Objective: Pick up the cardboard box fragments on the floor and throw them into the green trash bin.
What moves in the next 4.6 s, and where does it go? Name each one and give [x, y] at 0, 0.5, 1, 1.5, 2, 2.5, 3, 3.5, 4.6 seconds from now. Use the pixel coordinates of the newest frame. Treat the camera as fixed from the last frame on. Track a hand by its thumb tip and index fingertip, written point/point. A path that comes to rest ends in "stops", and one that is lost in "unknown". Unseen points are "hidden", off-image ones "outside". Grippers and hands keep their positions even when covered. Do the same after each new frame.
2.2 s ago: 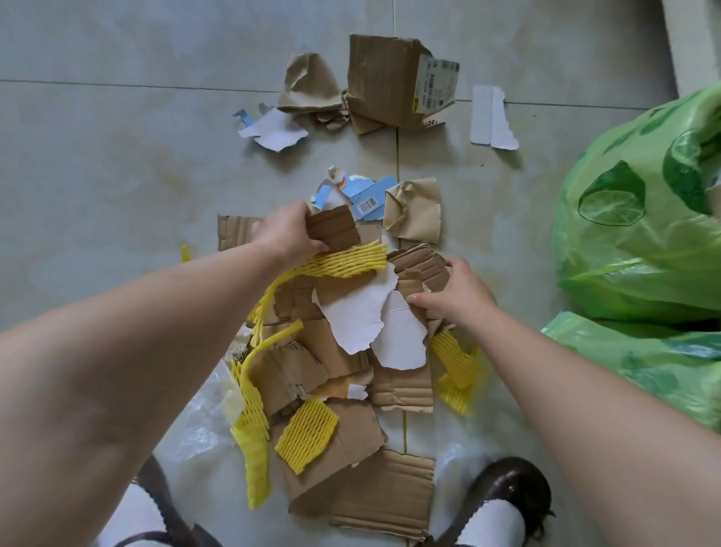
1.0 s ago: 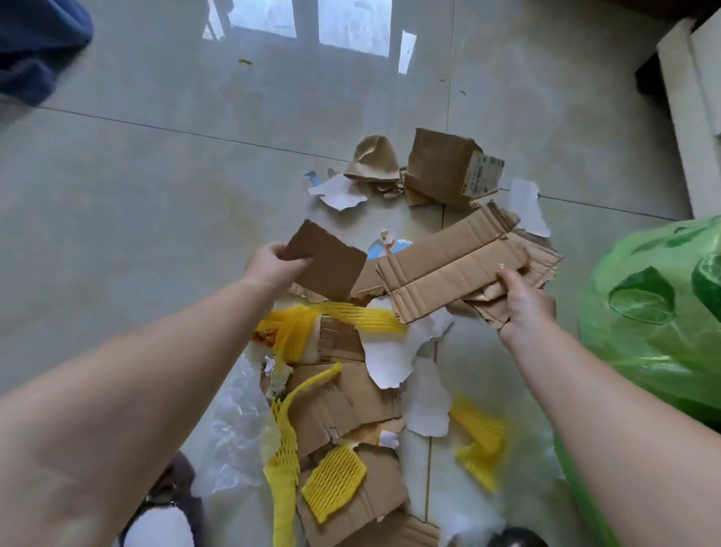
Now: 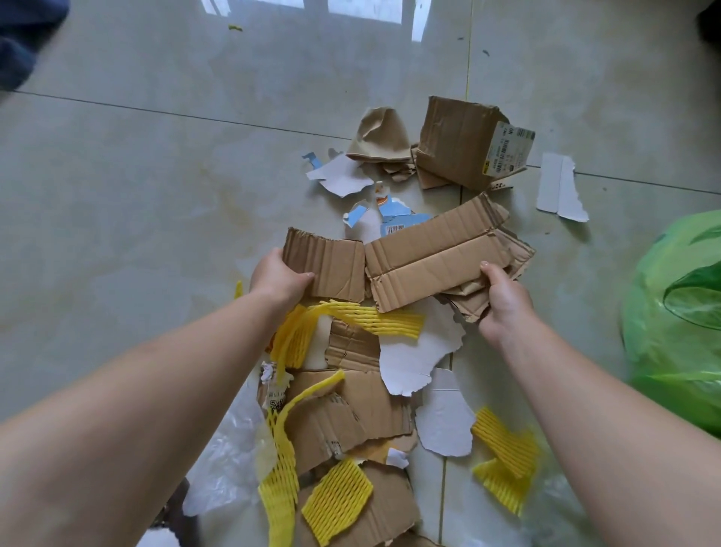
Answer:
square brown cardboard piece: [327, 266] [325, 263] [353, 217] hidden hidden outside outside outside outside
stack of long creased cardboard pieces: [442, 255] [439, 240] [530, 213] hidden hidden outside outside outside outside
left hand: [314, 269]/[294, 254] [316, 265]/[296, 254] [340, 227]/[317, 206] outside outside outside outside outside outside/[704, 154]
right hand: [475, 266]/[470, 272] [442, 252]/[449, 251] [542, 234]/[557, 233] unknown

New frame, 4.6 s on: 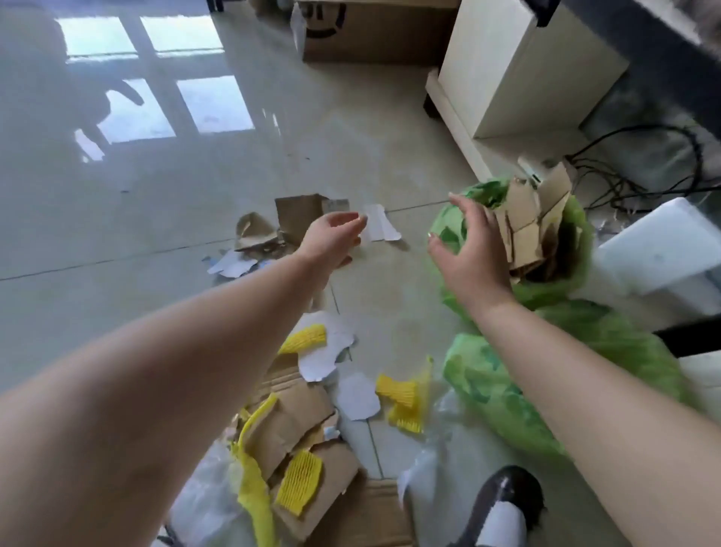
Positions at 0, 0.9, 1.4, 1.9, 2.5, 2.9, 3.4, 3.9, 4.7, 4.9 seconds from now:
ribbed brown cardboard piece: [250, 371] [250, 371] [263, 345] [241, 315] [265, 269] [258, 259] [230, 223] [239, 227] [283, 215] [371, 189]
torn white paper pieces: [356, 395] [356, 395] [354, 377] [354, 337] [336, 311] [338, 310] [322, 238] [323, 242] [374, 262] [473, 240]
torn cardboard box corner with label: [304, 215] [304, 215] [304, 215] [304, 215] [304, 215] [304, 215] [304, 215] [297, 228] [356, 209] [464, 173]
long yellow foam net: [302, 338] [302, 338] [277, 314] [284, 296] [273, 322] [270, 311] [278, 279] stops
left hand: [367, 216]/[365, 216] [295, 423]/[294, 355] [284, 374]/[280, 326] [261, 307]/[257, 308] [280, 269]/[273, 266] [272, 261]/[265, 260] [237, 224]/[235, 225] [244, 232]/[242, 232] [277, 202]/[271, 197] [350, 177]/[348, 169]
right hand: [431, 235]/[450, 198] [334, 380]/[357, 358] [341, 356]/[343, 357] [332, 328]/[342, 331] [325, 299]/[332, 298] [332, 292]/[341, 285] [314, 220]/[322, 218] [311, 229]/[320, 213] [372, 233]/[375, 225] [477, 203]/[484, 197]

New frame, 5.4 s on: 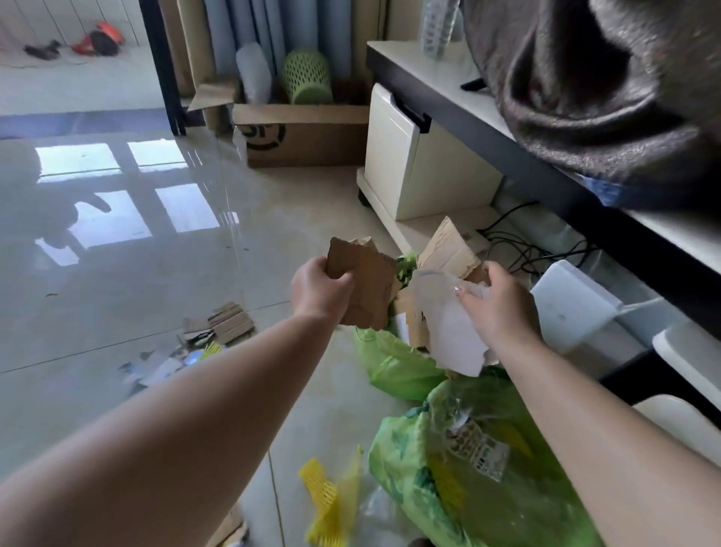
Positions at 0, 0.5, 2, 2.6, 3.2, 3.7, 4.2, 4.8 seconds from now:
ribbed brown cardboard piece: [363, 283] [391, 282] [409, 282] [408, 286] [403, 293] stops
torn white paper pieces: [451, 320] [444, 322] [439, 287] [434, 286] stops
torn cardboard box corner with label: [448, 253] [448, 256] [433, 243] [435, 240] [389, 273] stops
bunch of torn brown cardboard pieces: outside outside outside outside outside outside outside [180, 529]
cardboard pieces with orange sticker: [217, 524] [217, 524] [217, 524] [217, 524] [217, 524] [217, 524] [220, 519] [224, 498]
left hand: [355, 269]/[349, 269] [385, 275]/[381, 267] [445, 337]/[411, 274] [428, 316]/[403, 279] [301, 361]/[284, 332] [175, 544]/[169, 501] outside/[185, 481] [181, 529]/[182, 461]
right hand: [459, 283]/[481, 259] [447, 289]/[472, 260] [429, 285]/[453, 247] [437, 310]/[438, 326] [374, 349]/[385, 348] [249, 546]/[272, 519] [222, 538]/[236, 534] [215, 522]/[228, 522]

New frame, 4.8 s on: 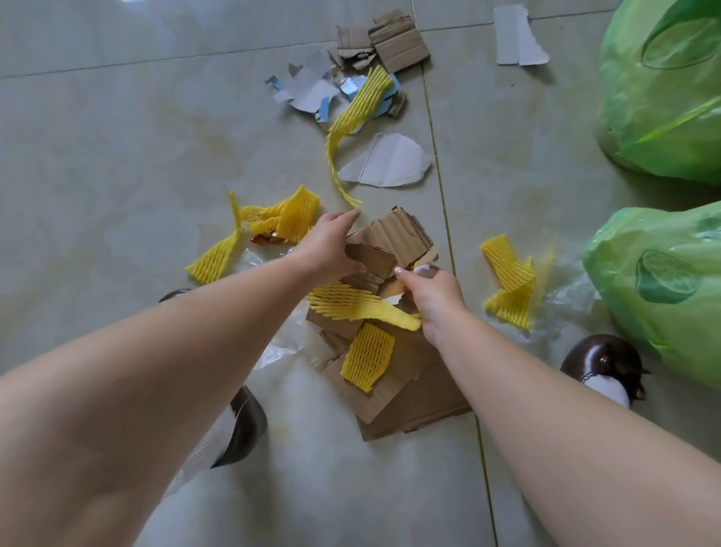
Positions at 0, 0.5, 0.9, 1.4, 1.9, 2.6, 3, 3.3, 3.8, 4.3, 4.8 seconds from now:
bunch of torn brown cardboard pieces: [363, 265] [364, 183] [362, 168] [363, 389] [379, 385] [362, 386] [376, 352] [460, 251] outside outside outside
cardboard pieces with orange sticker: [400, 250] [432, 223] [530, 259] [447, 438] [436, 422] [426, 409] [479, 380] [607, 281] outside outside outside
large flat cardboard piece: [422, 404] [422, 404] [422, 404] [422, 404] [422, 404] [436, 339] [491, 326] [675, 196] hidden hidden hidden
long yellow foam net: [358, 305] [391, 242] stops
left hand: [362, 265]/[356, 202] [359, 191]/[345, 169] [349, 157]/[333, 133] [377, 367]/[364, 356] [395, 369]/[382, 348] [389, 355]/[373, 343] [396, 319]/[371, 299] [510, 170]/[467, 159] outside outside outside
right hand: [395, 269]/[407, 272] [454, 216]/[470, 227] [588, 231]/[606, 243] [485, 416]/[485, 426] [478, 397]/[474, 407] [433, 370]/[442, 382] [489, 342]/[495, 351] [677, 222]/[677, 237] unknown

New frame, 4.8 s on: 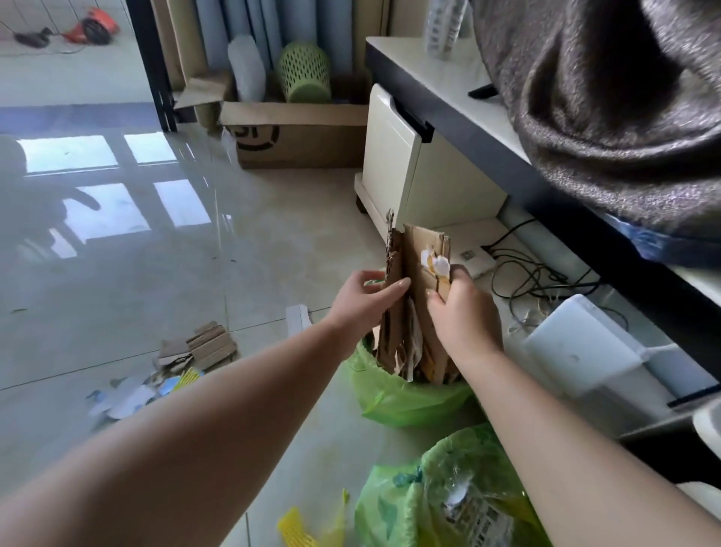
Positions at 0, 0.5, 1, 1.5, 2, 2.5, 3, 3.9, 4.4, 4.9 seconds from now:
bunch of torn brown cardboard pieces: [393, 293] [405, 302] [410, 307] [412, 300] [412, 300] hidden hidden hidden hidden hidden
cardboard pieces with orange sticker: [428, 288] [435, 304] [435, 307] [433, 312] [433, 312] hidden hidden hidden hidden hidden
cardboard piece with barcode label: outside outside outside outside outside outside outside [313, 398] [316, 359] [325, 328]
corrugated cardboard strip with scraps: outside outside outside outside outside outside outside [139, 452] [174, 431] [161, 334]
rounded white cardboard scrap: [187, 462] [187, 462] [187, 462] [187, 462] [187, 462] [187, 462] [187, 462] [187, 462] [202, 457] [206, 354]
folded white cardboard scrap: [299, 318] [299, 318] [299, 318] [299, 318] [299, 318] [299, 318] [299, 318] [299, 318] [299, 318] [286, 306]
left hand: [408, 277]/[390, 276] [416, 292]/[399, 282] [421, 324]/[402, 296] [373, 350]/[356, 325] outside outside outside [199, 448]/[197, 439] [206, 447]/[215, 427] [209, 338]/[205, 332]
right hand: [432, 283]/[441, 276] [428, 299]/[429, 298] [429, 321]/[428, 336] [415, 334]/[433, 297] outside/[209, 528] outside outside [262, 421]/[263, 421] [272, 376]/[274, 374] [289, 332]/[302, 335]

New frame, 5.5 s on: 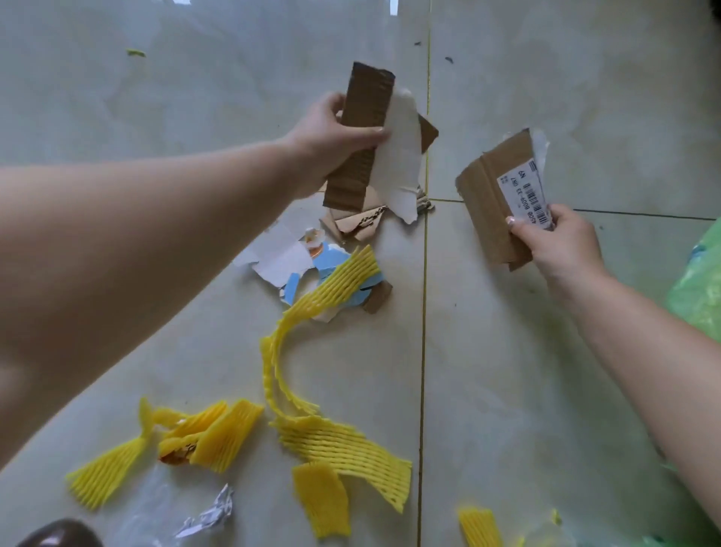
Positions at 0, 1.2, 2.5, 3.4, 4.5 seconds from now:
cardboard piece with barcode label: [506, 201] [440, 159] [357, 267] [337, 258] [701, 199]
corrugated cardboard strip with scraps: [360, 138] [271, 156] [221, 275] [178, 289] [451, 320]
rounded white cardboard scrap: [398, 156] [309, 163] [252, 267] [211, 271] [651, 303]
folded white cardboard scrap: [539, 149] [460, 115] hidden hidden hidden
blue and white carton scraps: [336, 276] [336, 276] [295, 314] [281, 323] hidden
left hand: [391, 134]/[371, 114] [296, 150]/[282, 136] [231, 253]/[221, 244] [192, 263]/[176, 256] [495, 292]/[486, 134]
right hand: [508, 219]/[515, 205] [406, 185]/[412, 175] [325, 305]/[347, 292] [297, 313]/[310, 304] outside

